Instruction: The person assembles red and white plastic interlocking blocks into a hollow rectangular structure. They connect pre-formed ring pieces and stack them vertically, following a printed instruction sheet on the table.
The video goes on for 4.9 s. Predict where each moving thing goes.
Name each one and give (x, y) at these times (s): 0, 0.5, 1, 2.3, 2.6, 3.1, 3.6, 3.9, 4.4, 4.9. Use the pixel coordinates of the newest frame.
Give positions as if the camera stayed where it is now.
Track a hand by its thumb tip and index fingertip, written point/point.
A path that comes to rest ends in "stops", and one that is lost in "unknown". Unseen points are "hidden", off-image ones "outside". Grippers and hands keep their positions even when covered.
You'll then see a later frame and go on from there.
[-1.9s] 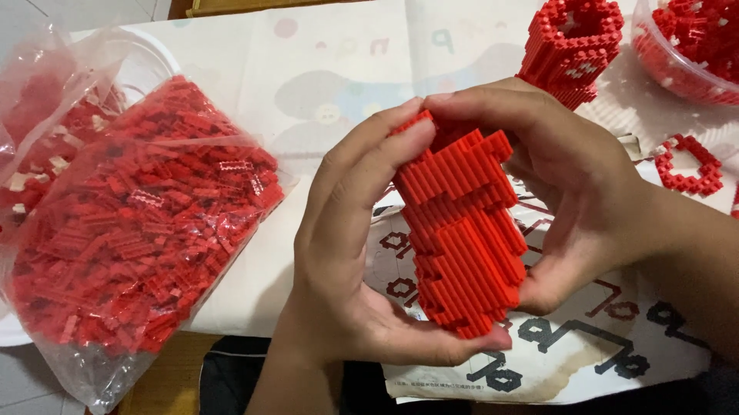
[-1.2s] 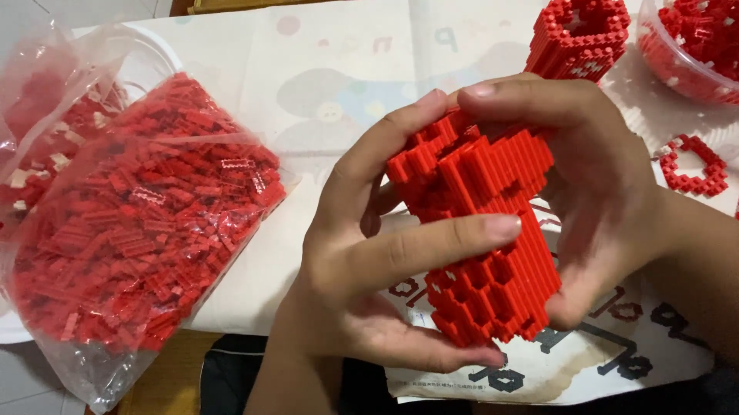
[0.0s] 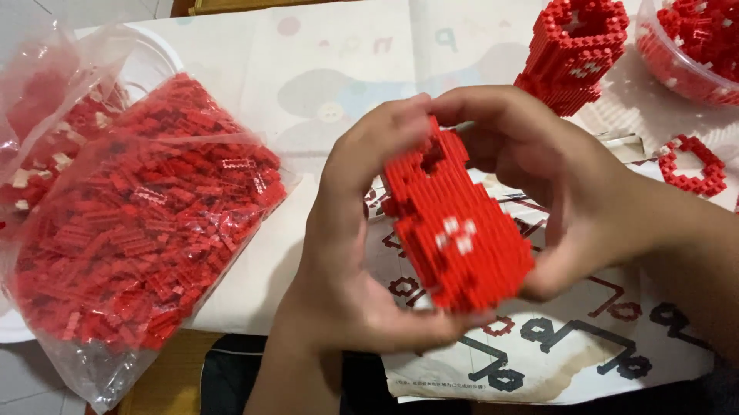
red hollow block structure with white flowers: (456, 221) (449, 164) (430, 182) (404, 151) (368, 144) (354, 155) (382, 165) (400, 174) (393, 198) (398, 208)
left hand: (477, 313)/(415, 129) (473, 214)/(431, 138) (453, 192)/(429, 158) (441, 186)/(371, 90) (356, 133)/(344, 69) (363, 155)/(345, 105) (378, 165)/(373, 103) (434, 189)/(401, 125) (431, 209)/(413, 133) (443, 223)/(425, 151)
right hand: (493, 299)/(431, 115) (526, 110)/(456, 202) (463, 218)/(407, 135) (509, 70)/(450, 8) (554, 91)/(524, 139) (497, 173)/(496, 175) (481, 209)/(488, 191) (500, 138)/(482, 136) (391, 209)/(355, 115) (445, 247)/(377, 159)

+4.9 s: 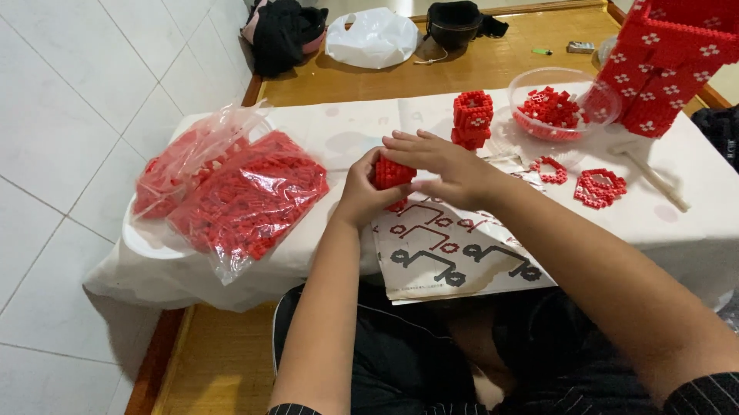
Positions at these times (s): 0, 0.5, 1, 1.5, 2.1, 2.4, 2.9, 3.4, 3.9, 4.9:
red hollow block structure with white flowers: (393, 179) (393, 176) (390, 182) (392, 170) (406, 175) (402, 165) (403, 159) stops
left hand: (417, 191)/(406, 156) (417, 188)/(407, 156) (419, 185)/(408, 159) (414, 193)/(397, 155) (428, 194)/(412, 149) (425, 188)/(394, 145) (421, 178)/(398, 135) (420, 179)/(402, 142) (429, 193)/(395, 130) (432, 195)/(387, 125)
right hand: (414, 184)/(382, 151) (420, 178)/(388, 150) (411, 191)/(380, 161) (445, 163)/(425, 148) (436, 172)/(420, 161) (432, 188)/(420, 155) (426, 184)/(417, 149) (430, 183)/(419, 143) (428, 191)/(418, 155) (430, 186)/(420, 150)

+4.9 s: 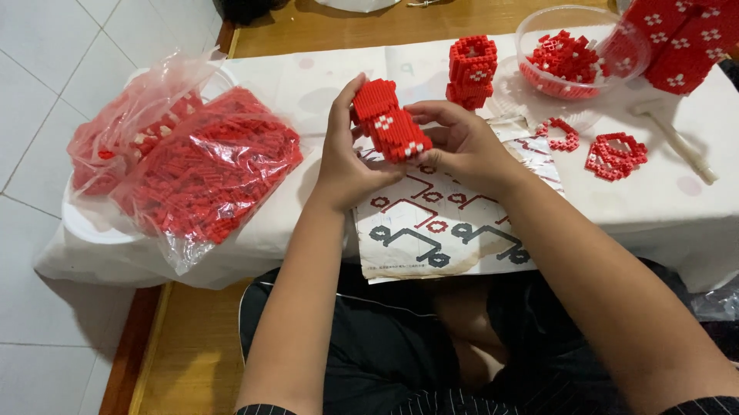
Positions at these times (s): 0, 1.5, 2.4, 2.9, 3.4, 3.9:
red hollow block structure with white flowers: (471, 71) (471, 71) (471, 71) (474, 79) (439, 111) (470, 82)
left hand: (420, 168)/(365, 80) (392, 121)/(391, 111) (377, 113)/(372, 94) (381, 119)/(369, 92) (390, 119)/(376, 95) (379, 118)/(365, 96)
right hand: (418, 157)/(408, 111) (435, 125)/(426, 108) (473, 100)/(501, 55) (472, 88)/(476, 63) (442, 122)/(444, 88) (468, 94)/(476, 69)

